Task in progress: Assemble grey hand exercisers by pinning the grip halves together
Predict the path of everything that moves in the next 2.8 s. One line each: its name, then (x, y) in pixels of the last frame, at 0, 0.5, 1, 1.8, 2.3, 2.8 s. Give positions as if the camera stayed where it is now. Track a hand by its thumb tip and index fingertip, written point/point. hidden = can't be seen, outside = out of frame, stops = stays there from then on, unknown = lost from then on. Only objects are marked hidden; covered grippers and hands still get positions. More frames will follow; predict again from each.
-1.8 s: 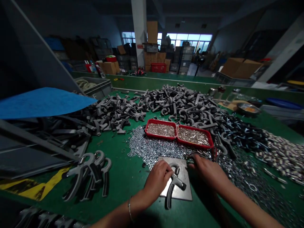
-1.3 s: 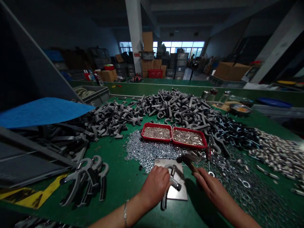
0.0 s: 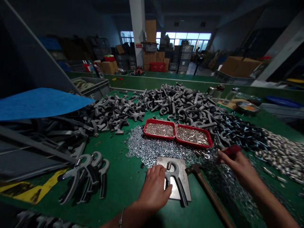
red-handled screwdriver: (228, 153) (185, 161) (177, 156) (217, 158) stops
left hand: (169, 185)/(169, 173) (168, 184)/(168, 172) (170, 186)/(169, 173) (163, 133)/(162, 134) (156, 129)/(154, 126) (164, 147)/(165, 149)
right hand: (216, 152)/(218, 154) (180, 161)/(181, 163) (178, 153)/(176, 160) (215, 152)/(218, 154) (167, 131)/(169, 130) (177, 139)/(178, 141)

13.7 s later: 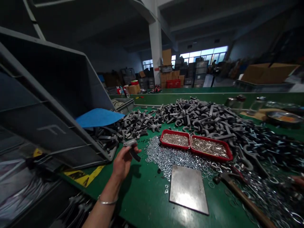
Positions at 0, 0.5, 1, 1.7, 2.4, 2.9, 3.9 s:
grey straight grip half: (132, 148) (168, 198) (158, 182) (175, 188) (176, 185) (180, 180) (179, 174)
small metal spring: hidden hidden hidden (189, 189) (199, 183) (193, 181) (178, 168)
left hand: (133, 147)/(135, 145) (161, 193)/(167, 194) (170, 185)/(167, 188) (187, 187)/(186, 191) (183, 190)/(181, 172) (183, 186)/(182, 176) (184, 170)/(187, 176)

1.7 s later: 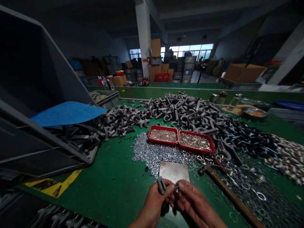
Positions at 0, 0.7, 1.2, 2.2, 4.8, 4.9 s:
grey straight grip half: (162, 187) (164, 184) (167, 178) (167, 173) (159, 177) (160, 177)
small metal spring: (177, 187) (186, 180) (180, 179) (166, 166) (160, 169) (163, 170)
black-knobbed adjusting screw: hidden hidden hidden (189, 188) hidden (172, 180)
left hand: (175, 186)/(173, 188) (170, 189)/(169, 170) (171, 183)/(170, 173) (172, 169)/(174, 173) (165, 170)/(169, 170) (166, 171)/(169, 170)
right hand: (181, 184)/(179, 190) (186, 180)/(187, 180) (180, 179)/(182, 178) (196, 186)/(192, 184) unknown

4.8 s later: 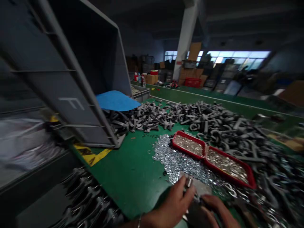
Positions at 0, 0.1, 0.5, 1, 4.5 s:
wooden-handled claw hammer: (245, 217) (245, 217) (245, 217) (245, 217) (253, 222)
grey straight grip half: (187, 190) (188, 191) (190, 193) (188, 196) (195, 192)
small metal spring: (189, 182) (193, 184) (193, 187) (191, 189) (205, 190)
left hand: (196, 187)/(198, 188) (197, 188)/(198, 188) (197, 193)/(197, 197) (194, 193)/(194, 195) (194, 179)/(193, 182)

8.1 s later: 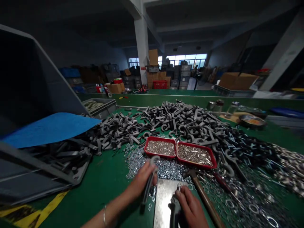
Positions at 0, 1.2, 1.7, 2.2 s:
grey straight grip half: (175, 206) hidden (174, 216) (174, 216)
small metal spring: (179, 188) hidden (178, 199) (178, 199)
grey hooked grip half: (151, 177) (174, 224) (163, 204) (163, 204)
left hand: (153, 160)/(156, 165) outside/(172, 224) (180, 170)/(178, 170) (188, 153)/(186, 150)

